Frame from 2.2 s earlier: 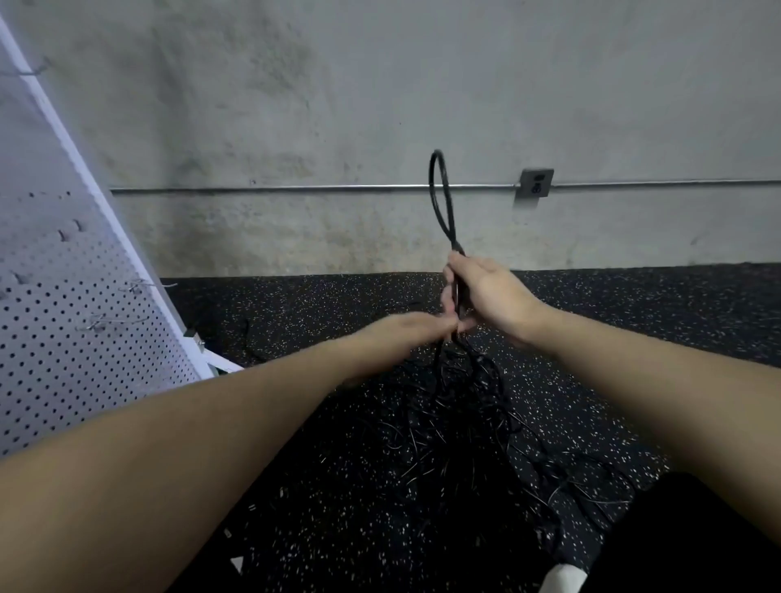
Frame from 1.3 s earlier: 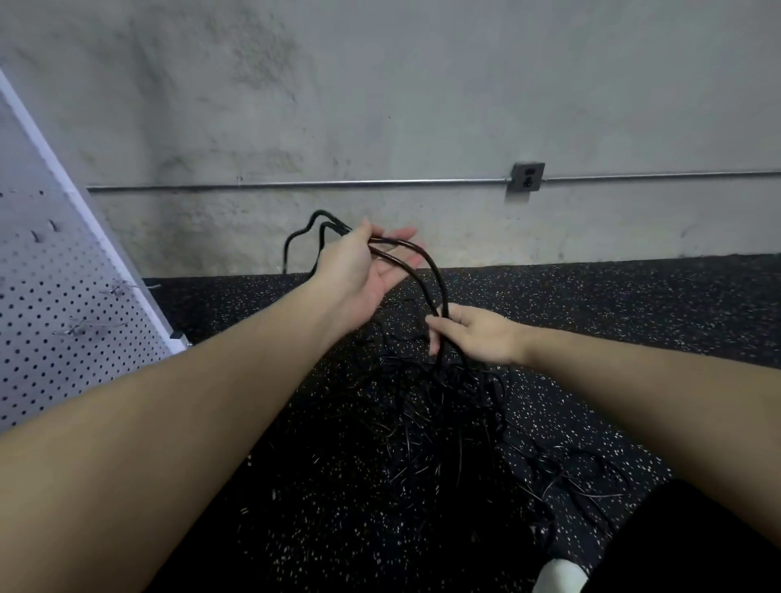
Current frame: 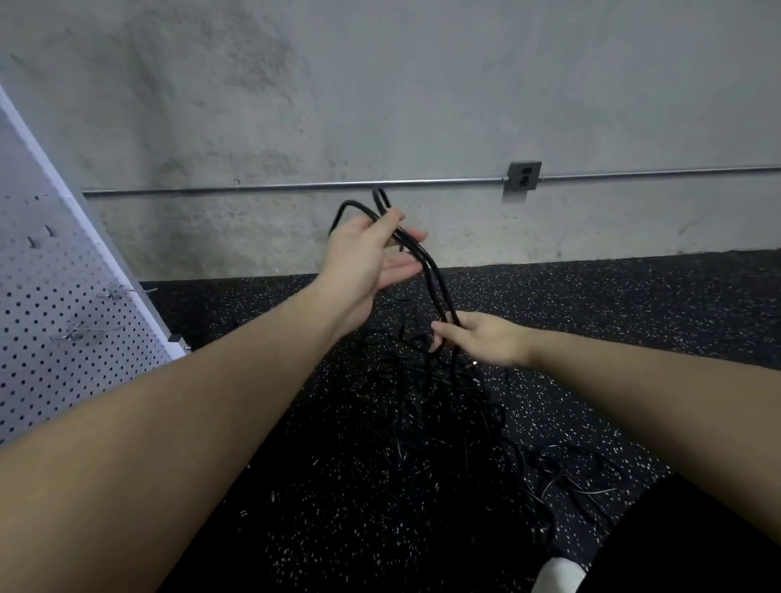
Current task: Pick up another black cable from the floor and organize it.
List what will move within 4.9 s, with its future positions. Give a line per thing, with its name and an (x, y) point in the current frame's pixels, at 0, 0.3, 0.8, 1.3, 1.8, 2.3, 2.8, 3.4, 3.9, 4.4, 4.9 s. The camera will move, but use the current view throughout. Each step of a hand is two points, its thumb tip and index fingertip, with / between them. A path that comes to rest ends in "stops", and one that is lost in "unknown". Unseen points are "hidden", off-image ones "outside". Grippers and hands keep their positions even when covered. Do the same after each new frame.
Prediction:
black power cable: (421, 259) (431, 247) (425, 277) (435, 264) (455, 293) (457, 288) (407, 260) (446, 274) (418, 278) (455, 267) (416, 275)
left hand: (395, 213)/(401, 218) (443, 281)/(429, 276) (437, 289)/(447, 304) (417, 224)/(433, 232) (472, 352)/(473, 356) (469, 319)/(474, 336) (384, 212)/(408, 224) (463, 301)/(466, 314) (402, 246)/(414, 259) (466, 287)/(469, 291) (409, 237)/(418, 241)
right hand: (431, 324)/(434, 352) (440, 257)/(442, 292) (421, 261)/(406, 273) (427, 316)/(433, 348) (449, 213)/(449, 248) (483, 213)/(467, 237) (413, 323)/(422, 358) (444, 219)/(439, 251) (430, 316)/(428, 336) (450, 208)/(450, 242) (422, 349)/(422, 356)

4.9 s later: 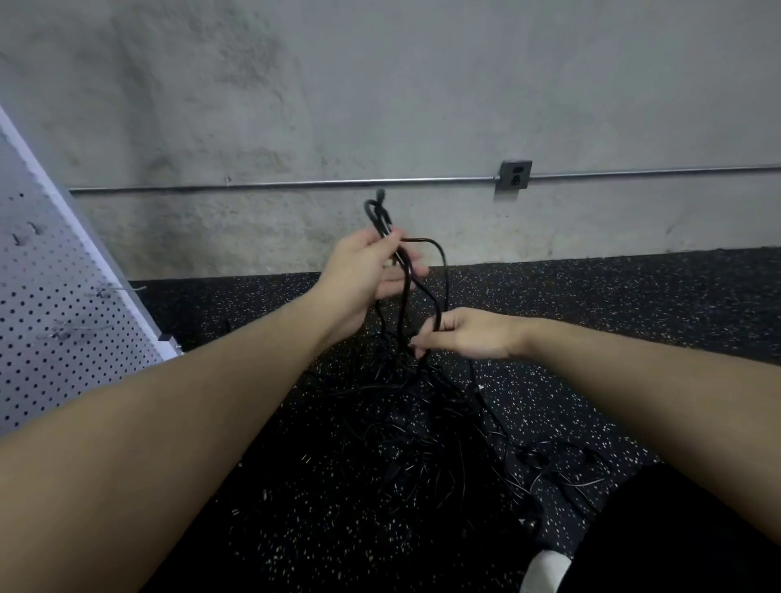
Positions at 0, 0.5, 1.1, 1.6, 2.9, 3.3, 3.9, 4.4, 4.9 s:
black power cable: (405, 271) (397, 255) (438, 274) (408, 267) (409, 293) (418, 247) (429, 287) (461, 307) (426, 330)
left hand: (398, 234)/(407, 238) (353, 199)/(385, 213) (445, 313)/(450, 329) (397, 221)/(410, 232) (389, 226)/(404, 248) (390, 237)/(395, 274) (329, 301)/(330, 309) (467, 358)/(441, 365) (439, 301)/(442, 320)
right hand: (412, 346)/(412, 352) (397, 264)/(418, 308) (447, 190)/(413, 218) (416, 317)/(416, 326) (426, 334)/(417, 354) (436, 243)/(415, 256) (443, 263)/(424, 279) (433, 211)/(405, 215) (425, 380)/(433, 378)

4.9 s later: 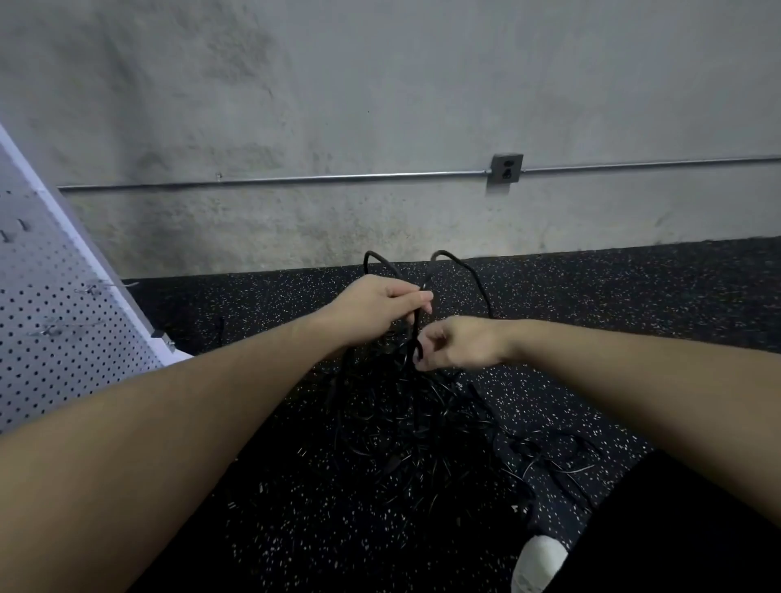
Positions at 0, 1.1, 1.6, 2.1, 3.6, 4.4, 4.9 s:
black power cable: (416, 320) (411, 303) (413, 282) (360, 323) (419, 298) (419, 287) (401, 295)
left hand: (428, 291)/(431, 310) (420, 266)/(427, 286) (422, 247)/(431, 264) (344, 238)/(352, 249) (425, 299)/(419, 322) (400, 231)/(410, 247) (342, 312)/(350, 303)
right hand: (416, 369)/(424, 367) (425, 323)/(392, 318) (383, 302)/(413, 329) (400, 364)/(427, 371) (411, 264)/(410, 282) (405, 319)/(392, 304) (422, 295)/(436, 306)

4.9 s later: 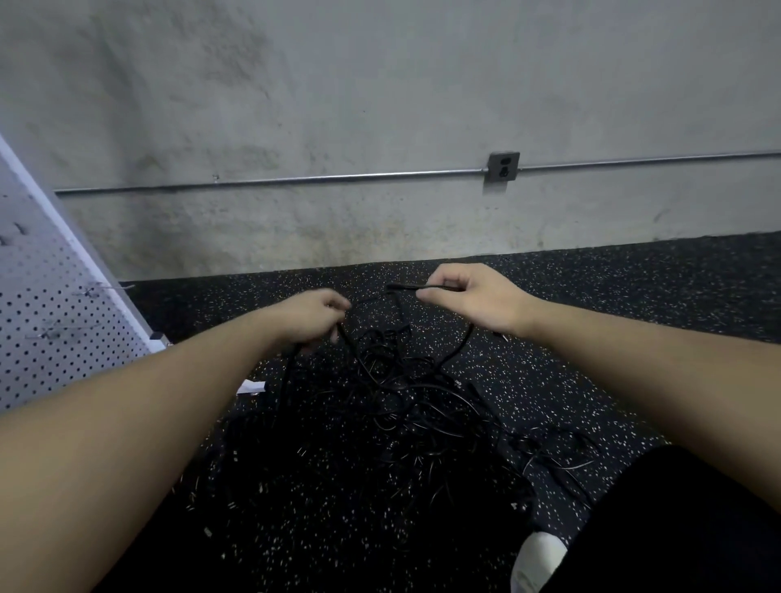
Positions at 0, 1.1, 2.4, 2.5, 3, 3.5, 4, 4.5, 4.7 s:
black power cable: (397, 293) (423, 272) (432, 277) (424, 275) (349, 263) (336, 272) (392, 278) (398, 284) (401, 285)
left hand: (338, 312)/(347, 302) (392, 272)/(393, 262) (431, 303)/(432, 324) (424, 297)/(423, 316) (367, 236)/(381, 234) (337, 283)/(345, 263) (400, 310)/(400, 315) (386, 294)/(407, 305) (392, 299)/(408, 292)
right hand: (417, 293)/(431, 305) (390, 265)/(385, 268) (434, 188)/(438, 212) (442, 180)/(421, 215) (369, 374)/(374, 384) (431, 316)/(456, 326) (437, 218)/(438, 245) (430, 238)/(425, 250) (431, 226)/(444, 234)

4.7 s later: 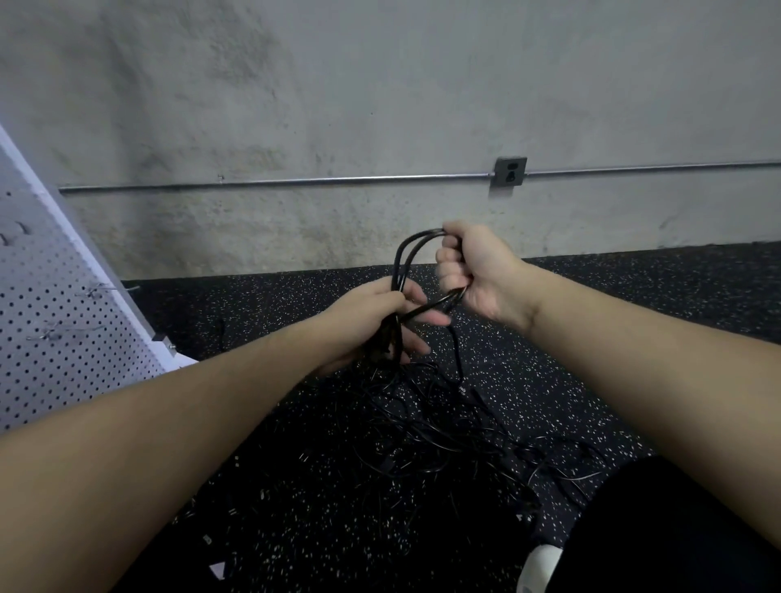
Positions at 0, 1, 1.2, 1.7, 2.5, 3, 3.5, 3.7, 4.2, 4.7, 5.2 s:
black power cable: (412, 293) (420, 277) (405, 267) (329, 261) (387, 271) (412, 267) (427, 274) (431, 264) (372, 235) (316, 254) (391, 266)
left hand: (404, 307)/(420, 300) (455, 280)/(423, 321) (418, 235)/(424, 282) (332, 216)/(343, 267) (395, 265)/(378, 309) (419, 274)/(421, 315) (456, 285)/(439, 327) (450, 261)/(469, 298) (381, 214)/(410, 222) (339, 235)/(360, 248) (437, 273)/(424, 294)
right hand: (443, 233)/(457, 242) (454, 209)/(457, 226) (440, 247)/(398, 276) (411, 352)/(440, 365) (431, 267)/(446, 289) (437, 222)/(450, 243) (456, 208)/(478, 217) (476, 219)/(441, 251) (393, 344)/(412, 362) (408, 307)/(409, 319) (400, 257)/(443, 279)

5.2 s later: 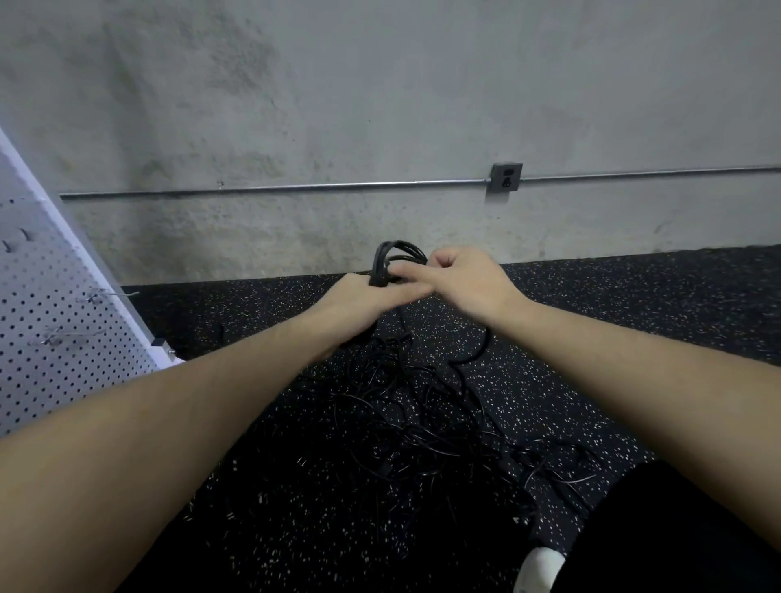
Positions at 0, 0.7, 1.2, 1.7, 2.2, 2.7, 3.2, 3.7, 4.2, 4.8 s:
black power cable: (386, 271) (411, 277) (406, 287) (416, 277) (343, 255) (357, 264) (412, 293) (383, 273) (392, 275) (403, 270)
left hand: (430, 279)/(419, 299) (417, 279)/(437, 312) (421, 280)/(388, 317) (432, 280)/(416, 313) (356, 235)/(356, 268) (391, 240)/(377, 292) (428, 323)/(400, 332) (390, 292)/(379, 305) (397, 284)/(372, 316) (416, 278)/(389, 315)
right hand: (395, 263)/(437, 284) (432, 235)/(461, 238) (442, 230)/(461, 238) (462, 220)/(436, 236) (410, 348)/(436, 364) (382, 304)/(379, 317) (404, 251)/(438, 290) (425, 267)/(434, 280) (438, 231)/(451, 242) (432, 220)/(444, 222)

